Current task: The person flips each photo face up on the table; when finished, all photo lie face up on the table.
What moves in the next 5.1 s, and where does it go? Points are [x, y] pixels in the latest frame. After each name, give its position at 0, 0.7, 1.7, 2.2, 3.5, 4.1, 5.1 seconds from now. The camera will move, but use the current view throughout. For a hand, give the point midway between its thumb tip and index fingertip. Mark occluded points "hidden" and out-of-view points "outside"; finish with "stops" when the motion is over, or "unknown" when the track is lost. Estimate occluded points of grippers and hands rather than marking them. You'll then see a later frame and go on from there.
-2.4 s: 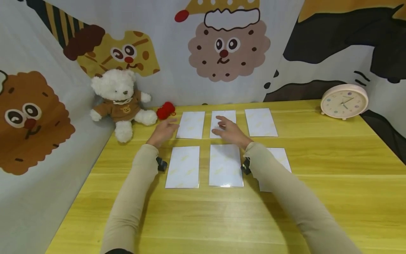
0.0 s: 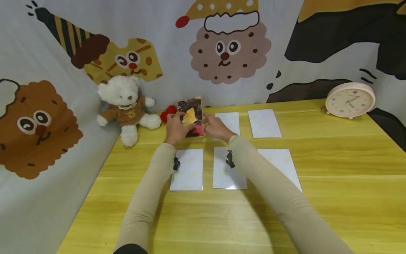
yellow ginkgo leaf photo: [191, 117] [194, 122] [196, 127] stops
fruit tart photo: [228, 123] [228, 123] [228, 123] [228, 123] [223, 123] [221, 115] [225, 119]
left hand: [190, 119] [187, 122] [191, 125] [196, 121] [216, 116] [222, 110] [214, 114]
right hand: [205, 120] [206, 130] [207, 129] [212, 122] [222, 117] [225, 109] [239, 118]

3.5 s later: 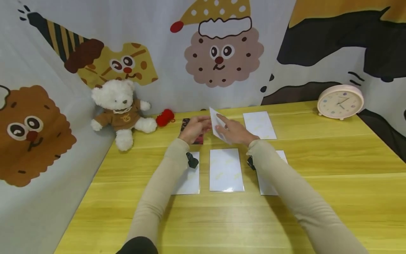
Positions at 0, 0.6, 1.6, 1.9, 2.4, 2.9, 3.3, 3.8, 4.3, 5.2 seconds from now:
green monstera leaves photo: [259, 125] [259, 125] [259, 125] [259, 125] [259, 125] [259, 125] [259, 125] [259, 125] [256, 126] [247, 113]
left hand: [212, 119] [218, 113] [210, 117] [208, 118] [211, 122] [212, 124] [223, 122] [248, 121] [244, 117] [251, 110]
right hand: [217, 120] [220, 112] [234, 121] [232, 129] [232, 133] [232, 134] [240, 120] [266, 119] [258, 118] [257, 107]

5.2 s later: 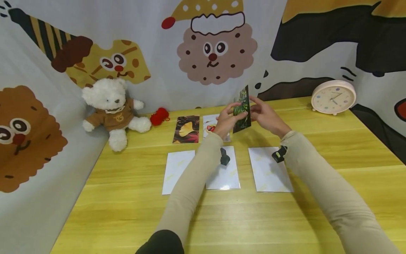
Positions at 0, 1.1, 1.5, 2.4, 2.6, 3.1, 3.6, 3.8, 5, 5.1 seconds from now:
green monstera leaves photo: [242, 110] [248, 122] [248, 126] stops
left hand: [246, 107] [238, 120] [228, 115] [165, 165] [166, 172] [161, 166] [175, 156] [177, 153] stops
right hand: [252, 104] [260, 115] [261, 112] [205, 157] [191, 170] [182, 170] [175, 161] [179, 158] [193, 162] [194, 161]

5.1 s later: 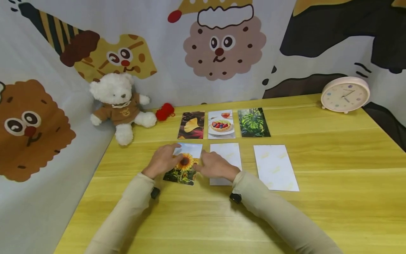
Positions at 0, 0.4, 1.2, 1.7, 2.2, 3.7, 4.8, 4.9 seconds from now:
potted cactus photo: [226, 159] [226, 159] [220, 165] [215, 164] [216, 156] [220, 158] stops
croissant and coffee photo: [275, 167] [275, 167] [275, 167] [275, 167] [275, 167] [274, 167] [252, 154] [252, 152]
left hand: [183, 150] [198, 157] [208, 152] [219, 149] [219, 150] [262, 165] [260, 148] [262, 148]
right hand: [198, 157] [216, 151] [222, 154] [218, 150] [230, 147] [283, 165] [260, 151] [262, 150]

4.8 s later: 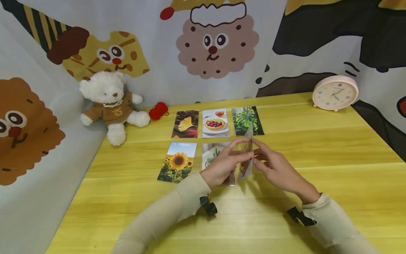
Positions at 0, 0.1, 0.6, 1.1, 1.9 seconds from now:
croissant and coffee photo: [246, 152] [247, 150] [251, 144] [256, 151] [257, 157]
left hand: [254, 146] [256, 146] [249, 144] [242, 146] [250, 158]
right hand: [254, 149] [256, 148] [264, 142] [270, 149] [272, 154]

